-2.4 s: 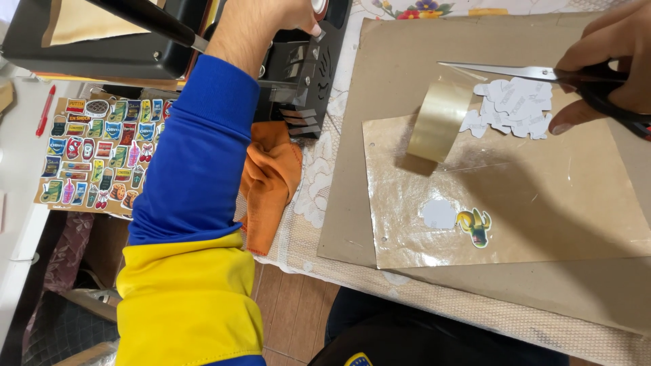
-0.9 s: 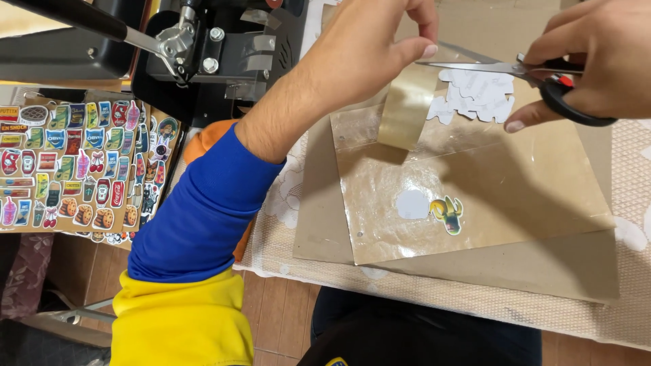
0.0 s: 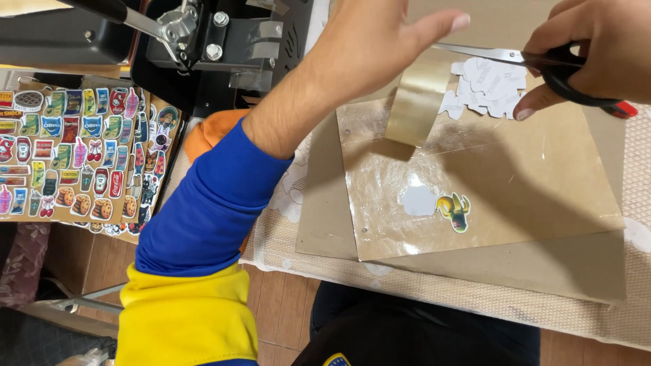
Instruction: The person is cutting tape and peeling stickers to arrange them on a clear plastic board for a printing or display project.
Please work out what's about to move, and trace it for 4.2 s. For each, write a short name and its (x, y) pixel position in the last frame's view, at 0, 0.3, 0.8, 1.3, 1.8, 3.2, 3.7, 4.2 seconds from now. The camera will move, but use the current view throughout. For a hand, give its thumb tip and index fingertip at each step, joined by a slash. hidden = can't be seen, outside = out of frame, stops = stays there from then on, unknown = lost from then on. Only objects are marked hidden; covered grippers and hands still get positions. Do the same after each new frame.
black-handled scissors: (531, 59) (526, 58) (552, 66) (512, 69) (516, 70) (517, 61) stops
strip of clear tape: hidden hidden (449, 49) (453, 52) (457, 41) outside (58, 81) (47, 74)
left hand: (461, 17)/outside (439, 59)/(445, 21) (440, 48)/(440, 46) (440, 46)/(437, 44) (443, 39)/(434, 37) (143, 91)/outside (166, 107)/(64, 98) (162, 95)/(61, 91)
right hand: (516, 116)/(535, 76) (513, 107)/(536, 71) (534, 129)/(568, 83) (494, 123)/(519, 90) (497, 120)/(514, 87) (516, 111)/(532, 73) (517, 111)/(530, 72) (517, 113)/(534, 75)

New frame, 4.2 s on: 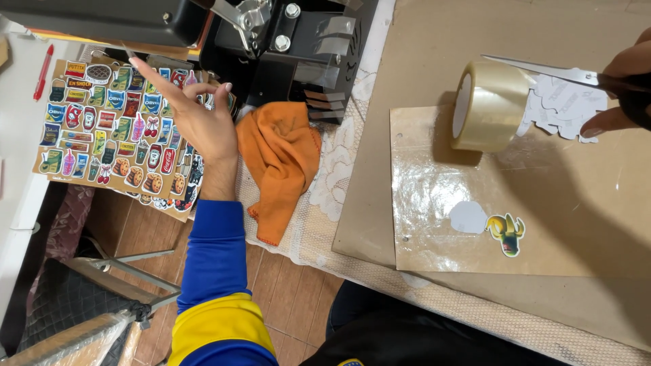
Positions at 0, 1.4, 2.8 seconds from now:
black-handled scissors: (594, 78) (636, 51) (623, 131)
roll of clear packing tape: (490, 107) (490, 113) (593, 126)
left hand: (224, 80)/(140, 69) (505, 73)/outside (594, 68)/outside
right hand: (591, 136)/(618, 97) outside (522, 164)/(576, 143)

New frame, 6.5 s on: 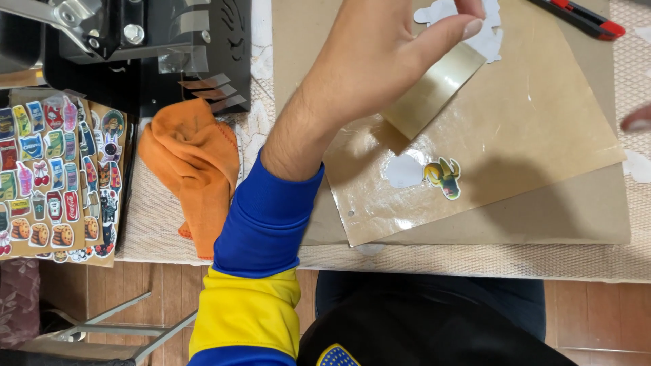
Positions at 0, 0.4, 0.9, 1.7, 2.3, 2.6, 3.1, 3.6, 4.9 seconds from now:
black-handled scissors: hidden (586, 72) (583, 68) (580, 60) (574, 79) (572, 86) (583, 81) stops
roll of clear packing tape: (435, 91) (436, 91) (437, 88) (437, 84) (442, 82) (445, 83) (439, 80) (436, 81) (443, 77)

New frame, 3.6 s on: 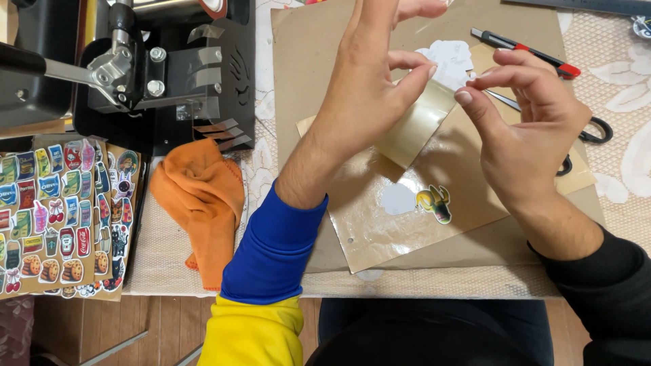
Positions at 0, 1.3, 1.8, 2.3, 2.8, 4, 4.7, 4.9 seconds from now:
roll of clear packing tape: (417, 124) (424, 119) (426, 117) (437, 132) outside hidden hidden hidden
strip of clear tape: hidden hidden hidden hidden hidden (82, 187) (53, 176) (58, 198)
strip of clear tape: hidden hidden hidden hidden hidden hidden (202, 173) (197, 211)
left hand: (421, 61)/outside (428, 58)/outside (425, 40)/outside (479, 119)/outside (449, 235)/outside (213, 246)/(89, 211) (195, 212)/(69, 196) (187, 216)/(60, 221)
right hand: (461, 87)/(481, 84) (500, 95)/(502, 96) (430, 146)/(421, 122) (447, 185)/(449, 162) (616, 54)/(635, 66) (315, 108)/(313, 97) (222, 194)/(219, 188) (210, 216)/(200, 204)

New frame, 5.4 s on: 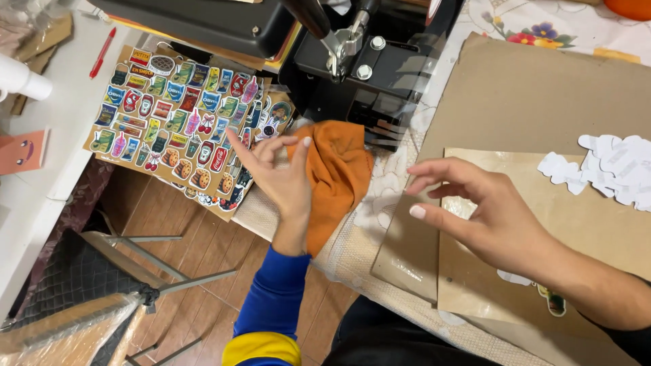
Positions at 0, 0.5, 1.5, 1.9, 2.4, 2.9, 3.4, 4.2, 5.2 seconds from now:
strip of clear tape: hidden hidden hidden (456, 15) (432, 39) (435, 43) stops
strip of clear tape: hidden hidden hidden hidden hidden hidden hidden (447, 233) (394, 149)
left hand: (306, 138)/(228, 131) (292, 125)/(237, 129) (328, 192)/(249, 161) (327, 199)/(258, 179) (327, 202)/(256, 182) (364, 249)/(269, 191) (392, 271)/(294, 192) (422, 305)/(353, 240) (366, 228)/(293, 219)
right hand: (416, 211)/(405, 175) (426, 227)/(415, 193) (486, 66)/(495, 64) (449, 24)/(449, 42) (426, 37)/(433, 58) (432, 37)/(436, 66) (447, 19)/(438, 41) (435, 257)/(440, 227) (391, 157)/(406, 155)

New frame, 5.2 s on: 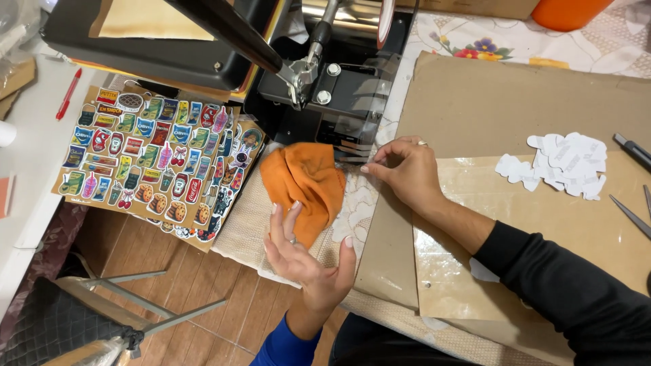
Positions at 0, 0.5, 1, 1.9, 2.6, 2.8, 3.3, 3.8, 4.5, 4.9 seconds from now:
black-handled scissors: (641, 224) (641, 224) (641, 224) (641, 224) outside outside (638, 316) (636, 312) (623, 283) (616, 280)
strip of clear tape: (364, 161) (376, 151) hidden hidden hidden hidden hidden hidden hidden hidden
small piece of clear tape: hidden hidden (526, 242) (574, 266) (628, 250) outside outside outside (636, 224) (623, 228)
left hand: (342, 239)/(269, 239) (379, 269)/(341, 193) (472, 292)/(508, 242) (564, 262)/(562, 261) (622, 255)/(619, 255) outside outside outside (633, 234)/(629, 144) (616, 227)/(635, 156)
right hand: (363, 168)/(376, 165) (388, 181)/(401, 150) (543, 274)/(518, 229) (594, 282)/(585, 255) outside outside (595, 340)/(625, 316) (593, 331)/(625, 318) (625, 280)/outside (622, 280)/(649, 275)

